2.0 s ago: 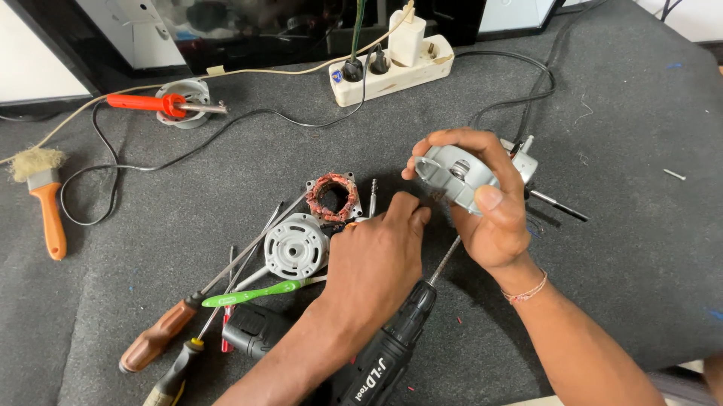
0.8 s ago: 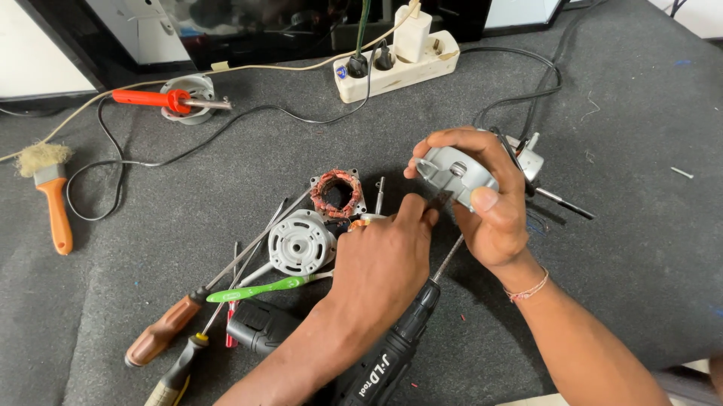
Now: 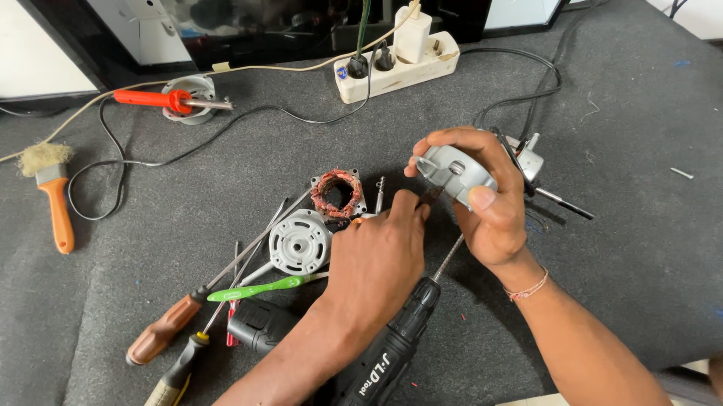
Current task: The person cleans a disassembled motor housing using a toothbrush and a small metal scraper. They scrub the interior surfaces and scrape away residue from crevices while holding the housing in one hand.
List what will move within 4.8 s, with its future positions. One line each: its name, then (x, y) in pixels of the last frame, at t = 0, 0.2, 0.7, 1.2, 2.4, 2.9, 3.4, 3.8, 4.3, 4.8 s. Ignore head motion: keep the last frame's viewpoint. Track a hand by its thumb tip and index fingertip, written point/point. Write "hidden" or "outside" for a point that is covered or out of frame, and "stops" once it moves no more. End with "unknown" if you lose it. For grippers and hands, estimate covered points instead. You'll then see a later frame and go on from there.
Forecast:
silver metal motor housing: (455, 176) (454, 177) (455, 176) (459, 171) (474, 161) (476, 160) (474, 156) (476, 155) (469, 160) (453, 171)
small flat metal scraper: (428, 197) (429, 196) (431, 197) (430, 197) (438, 202) (442, 204) (438, 203) (439, 203) (443, 210) (432, 199)
left hand: (417, 212)/(404, 214) (417, 209)/(404, 213) (418, 212)/(407, 215) (420, 211)/(407, 212) (427, 217)/(412, 217) (429, 219)/(415, 221) (425, 216)/(411, 216) (426, 217)/(414, 220) (431, 223)/(415, 230) (420, 213)/(410, 212)
right hand: (470, 197)/(437, 143) (465, 199)/(433, 144) (468, 198)/(434, 143) (483, 185)/(440, 134) (520, 154)/(459, 111) (525, 152)/(462, 110) (528, 140)/(462, 108) (532, 138)/(464, 106) (514, 161)/(456, 115) (489, 183)/(435, 137)

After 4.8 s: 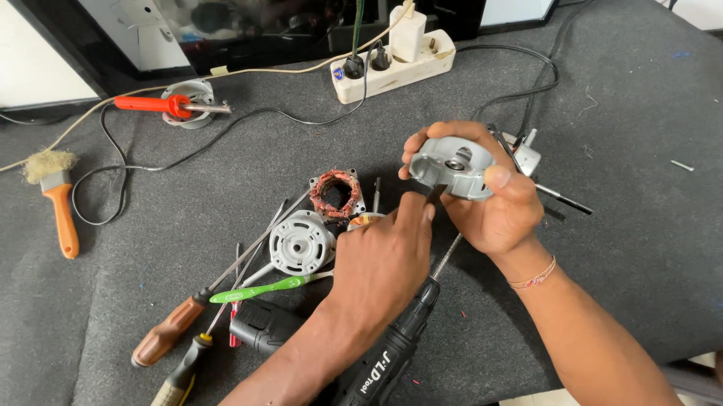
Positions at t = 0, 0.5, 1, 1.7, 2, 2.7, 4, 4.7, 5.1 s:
silver metal motor housing: (453, 167) (455, 170) (451, 166) (447, 169) (451, 171) (445, 181) (449, 182) stops
right hand: (489, 178)/(435, 133) (485, 187)/(445, 140) (478, 185)/(439, 141) (474, 170)/(426, 148) (478, 175)/(435, 142) (460, 195)/(426, 155) (475, 206)/(446, 157) (471, 211)/(454, 166) (472, 210)/(454, 166)

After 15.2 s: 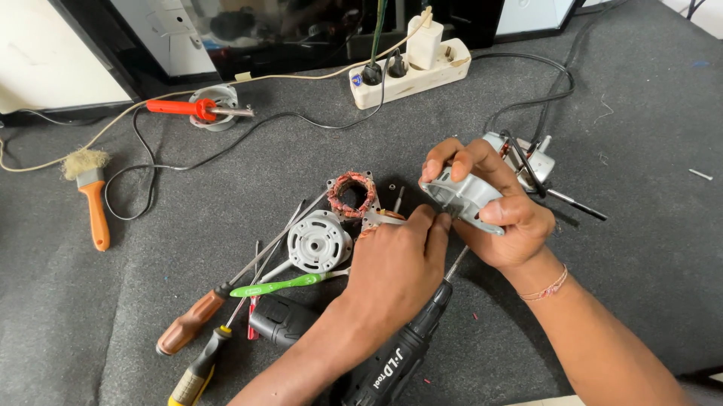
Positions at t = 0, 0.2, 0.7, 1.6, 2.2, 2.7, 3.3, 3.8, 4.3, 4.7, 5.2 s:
right hand: (494, 221)/(463, 181) (490, 222)/(462, 183) (487, 223)/(460, 185) (497, 222)/(465, 184) (494, 222)/(465, 184) (489, 223)/(460, 186) (490, 223)/(459, 185) (487, 223)/(457, 188) (486, 224)/(454, 187) (485, 221)/(451, 183) (480, 225)/(445, 187)

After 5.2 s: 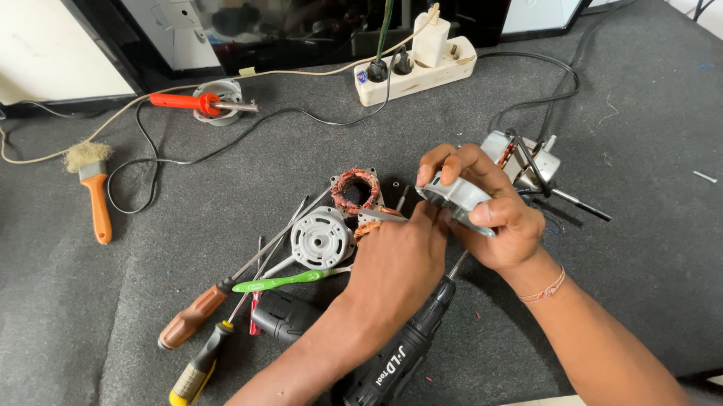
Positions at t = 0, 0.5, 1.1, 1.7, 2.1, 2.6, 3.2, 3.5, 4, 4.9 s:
silver metal motor housing: (455, 202) (453, 201) (451, 201) (452, 201) (451, 201) (452, 201) (453, 200) (455, 200) (455, 200) (493, 185)
left hand: (437, 224)/(426, 220) (441, 226)/(425, 224) (433, 224)/(418, 223) (437, 219)/(419, 228) (436, 220)/(420, 224) (437, 220)/(420, 222) (437, 221)/(421, 232) (440, 218)/(422, 231) (442, 224)/(429, 230) (441, 234)/(424, 246)
right hand: (483, 223)/(449, 184) (480, 224)/(448, 182) (477, 223)/(444, 182) (478, 221)/(446, 182) (476, 223)/(445, 183) (478, 220)/(446, 181) (481, 220)/(448, 180) (486, 217)/(452, 178) (486, 216)/(451, 180) (528, 202)/(494, 160)

